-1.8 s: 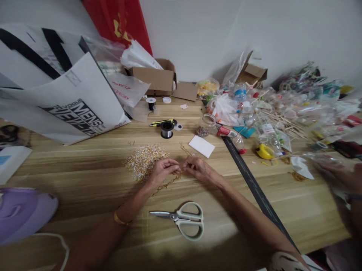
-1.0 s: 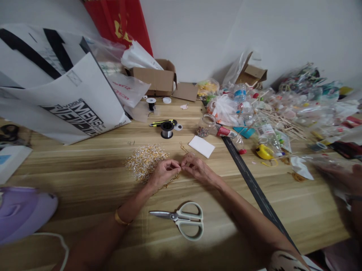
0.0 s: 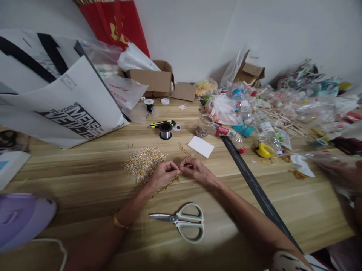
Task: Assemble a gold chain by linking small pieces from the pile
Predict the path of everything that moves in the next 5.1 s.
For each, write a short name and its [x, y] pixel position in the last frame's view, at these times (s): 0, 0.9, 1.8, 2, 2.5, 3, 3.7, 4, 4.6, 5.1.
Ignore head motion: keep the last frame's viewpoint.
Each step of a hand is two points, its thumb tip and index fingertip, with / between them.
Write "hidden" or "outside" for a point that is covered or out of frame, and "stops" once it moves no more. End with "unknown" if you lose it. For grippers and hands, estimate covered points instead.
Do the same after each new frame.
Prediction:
left hand: [181, 172]/[178, 172] [182, 172]/[180, 173] [180, 171]/[178, 172] [178, 170]/[176, 171] [175, 170]/[175, 171] [177, 167]/[174, 168] [180, 167]/[178, 168] [179, 165]/[179, 167] [179, 166]/[176, 168] [179, 169]/[177, 169]

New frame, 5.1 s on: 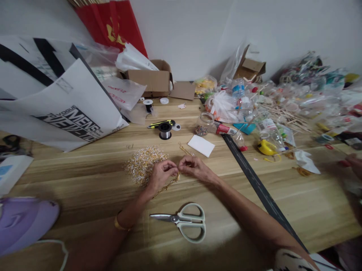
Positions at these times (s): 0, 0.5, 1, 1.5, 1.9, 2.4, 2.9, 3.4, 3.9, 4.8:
right hand: [179, 168]/[180, 170] [179, 169]/[180, 170] [185, 161]/[185, 154] [179, 169]/[176, 169] [180, 168]/[179, 171] [180, 172]/[179, 172] [180, 173]/[178, 173] [179, 168]/[177, 168] [178, 169]/[175, 170] [179, 169]/[180, 171]

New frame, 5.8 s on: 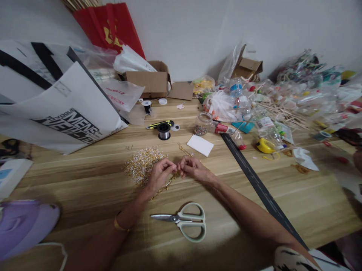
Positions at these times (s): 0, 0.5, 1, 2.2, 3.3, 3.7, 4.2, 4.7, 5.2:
right hand: [180, 166]/[182, 169] [182, 168]/[181, 170] [178, 175]/[177, 175] [176, 170]/[176, 171] [177, 169]/[179, 173] [177, 170]/[179, 172] [177, 171]/[179, 173] [177, 170]/[179, 172] [179, 168]/[177, 169]

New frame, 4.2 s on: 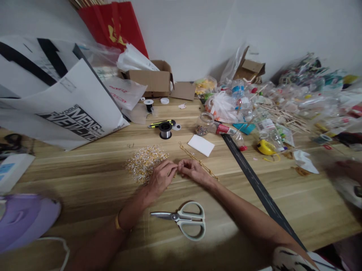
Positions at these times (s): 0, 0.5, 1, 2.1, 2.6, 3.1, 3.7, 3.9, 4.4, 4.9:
left hand: [176, 169]/[179, 169] [175, 168]/[177, 170] [178, 168]/[176, 171] [179, 170]/[178, 170] [177, 167]/[176, 170] [175, 163]/[175, 166] [173, 161]/[171, 165] [173, 162]/[172, 166] [175, 164]/[175, 167] [177, 163]/[176, 167]
right hand: [178, 169]/[181, 171] [178, 169]/[180, 171] [180, 167]/[178, 168] [179, 167]/[180, 170] [179, 167]/[180, 169] [181, 167]/[180, 168] [181, 168]/[181, 171] [182, 165]/[182, 170] [185, 161]/[187, 166] [186, 160]/[183, 166]

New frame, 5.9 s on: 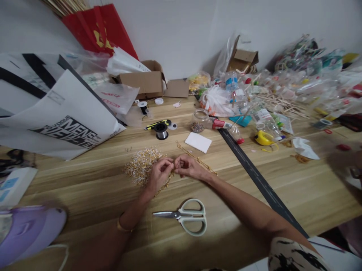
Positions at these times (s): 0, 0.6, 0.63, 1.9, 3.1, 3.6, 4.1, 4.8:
left hand: [174, 165]/[174, 169] [179, 171]/[177, 165] [179, 171]/[177, 166] [175, 170]/[176, 173] [172, 166]/[171, 174] [171, 165]/[168, 174] [171, 164]/[170, 172] [176, 170]/[173, 179]
right hand: [175, 172]/[177, 169] [177, 167]/[177, 169] [177, 166]/[177, 169] [178, 162]/[179, 163] [177, 171]/[179, 172] [178, 171]/[180, 175] [177, 172]/[180, 175] [176, 174]/[179, 177]

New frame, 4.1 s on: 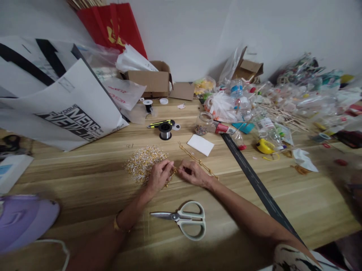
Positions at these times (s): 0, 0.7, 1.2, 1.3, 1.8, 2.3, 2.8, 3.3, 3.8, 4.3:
left hand: [174, 163]/[172, 171] [179, 170]/[175, 178] [179, 173]/[178, 176] [179, 174]/[179, 176] [179, 173]/[180, 174] [179, 174]/[179, 176] [180, 174]/[178, 177] [179, 174]/[177, 176] [178, 171]/[176, 174] [177, 167]/[175, 176]
right hand: [180, 171]/[182, 175] [178, 174]/[181, 177] [179, 172]/[179, 175] [180, 171]/[181, 175] [183, 169]/[184, 174] [183, 170]/[184, 175] [184, 166]/[186, 170] [183, 162]/[184, 168] [182, 165]/[183, 164] [181, 171]/[180, 172]

